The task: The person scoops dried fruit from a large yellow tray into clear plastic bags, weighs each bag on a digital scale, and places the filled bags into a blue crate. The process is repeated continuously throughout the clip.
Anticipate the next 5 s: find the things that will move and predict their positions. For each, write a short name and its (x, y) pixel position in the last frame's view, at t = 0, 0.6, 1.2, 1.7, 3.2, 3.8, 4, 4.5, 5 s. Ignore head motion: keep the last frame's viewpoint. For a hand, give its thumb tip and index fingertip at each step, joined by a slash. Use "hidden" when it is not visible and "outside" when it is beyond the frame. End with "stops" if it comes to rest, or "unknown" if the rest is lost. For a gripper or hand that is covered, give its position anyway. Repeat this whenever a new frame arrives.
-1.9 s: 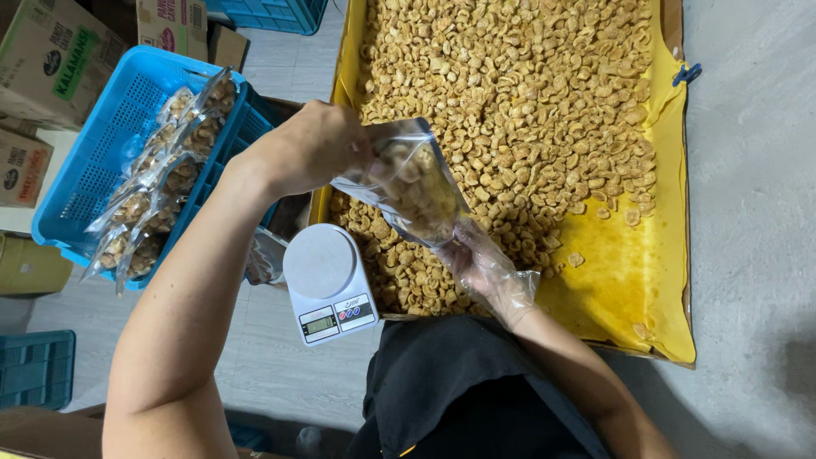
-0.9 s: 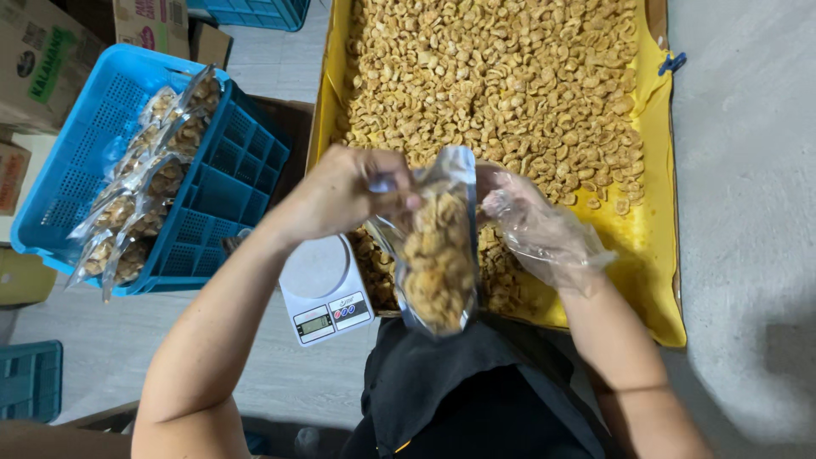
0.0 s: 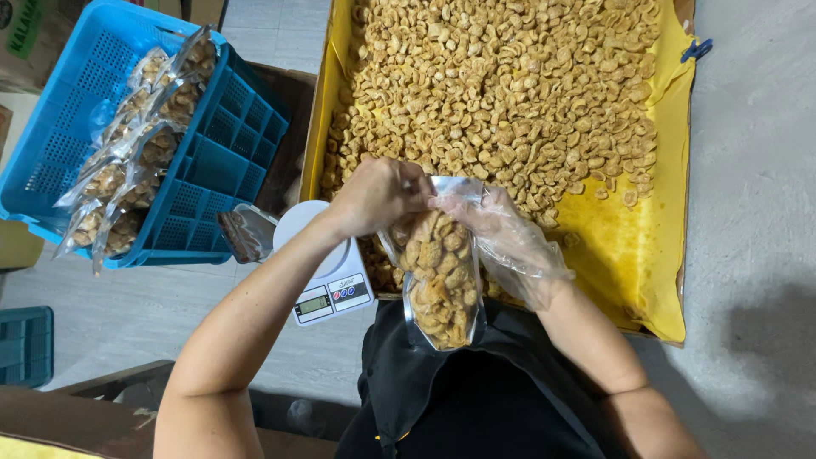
filled clear pouch of dried fruit: (440, 265) (449, 265) (435, 262) (440, 258) (109, 121) (101, 126) stops
left hand: (429, 194)/(426, 200) (435, 198)/(435, 194) (454, 196)/(444, 185) (396, 201)/(375, 201) (106, 134)/(114, 109) (136, 167)/(154, 180) (230, 221)/(208, 207) (221, 220)/(221, 226) (402, 202)/(385, 205)
right hand: (479, 193)/(455, 190) (454, 202)/(450, 193) (457, 188)/(452, 192) (457, 188)/(448, 180) (328, 166)/(338, 167) (340, 171)/(343, 172) (332, 178)/(334, 168) (405, 183)/(406, 178) (433, 190)/(426, 188)

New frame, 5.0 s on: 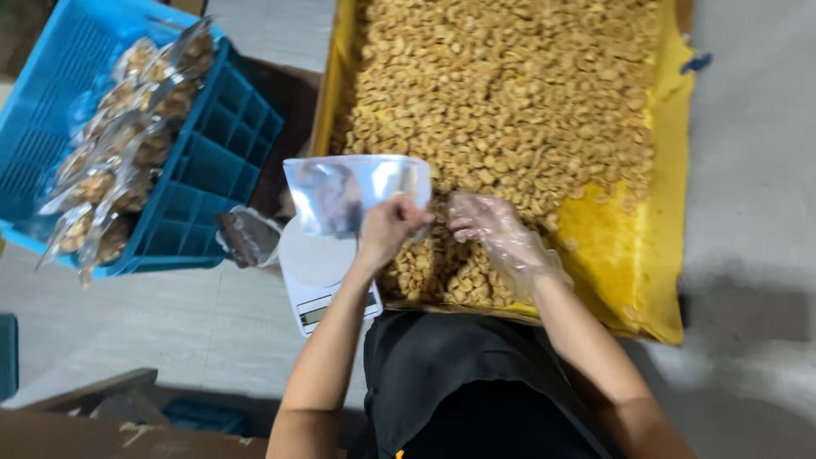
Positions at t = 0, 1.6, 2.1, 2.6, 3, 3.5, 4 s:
clear pouch with silver back: (357, 194) (480, 143) (467, 186) (451, 196) (482, 183) (498, 180) (429, 159)
left hand: (429, 217)/(411, 220) (469, 203)/(462, 158) (403, 175)/(403, 170) (416, 165)/(414, 167) (409, 168)/(414, 178) (465, 187)/(469, 177) (397, 168)/(429, 135)
right hand: (465, 208)/(454, 204) (480, 181)/(489, 159) (591, 203)/(563, 177) (494, 217)/(496, 218) (547, 192)/(542, 198) (512, 186)/(506, 165) (498, 168)/(526, 113)

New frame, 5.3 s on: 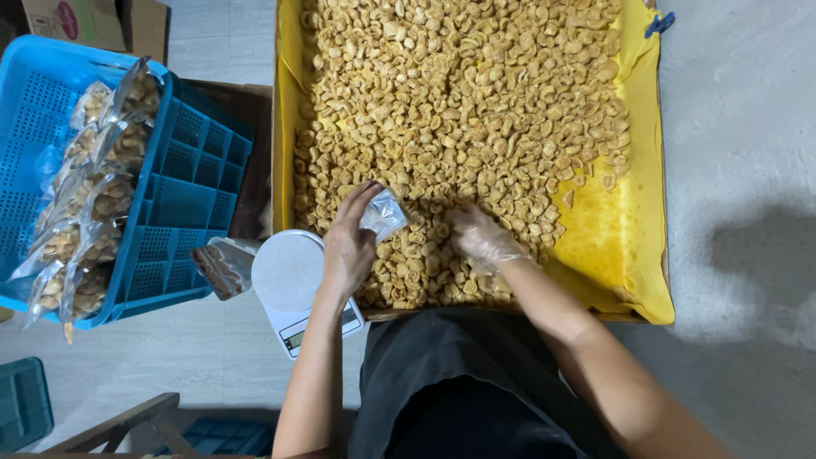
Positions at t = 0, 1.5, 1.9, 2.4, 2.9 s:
clear pouch with silver back: (381, 214) (461, 188) (425, 174) (398, 200) (479, 201)
handful of dried fruit: hidden hidden hidden (501, 213) (550, 167)
left hand: (360, 238)/(379, 188) (442, 186)/(439, 154) (398, 169)/(389, 138) (380, 216)/(372, 170) (469, 220)/(475, 172)
right hand: (456, 237)/(444, 213) (571, 180)/(588, 182) (472, 225)/(497, 192) (475, 236)/(482, 200) (584, 149)/(564, 137)

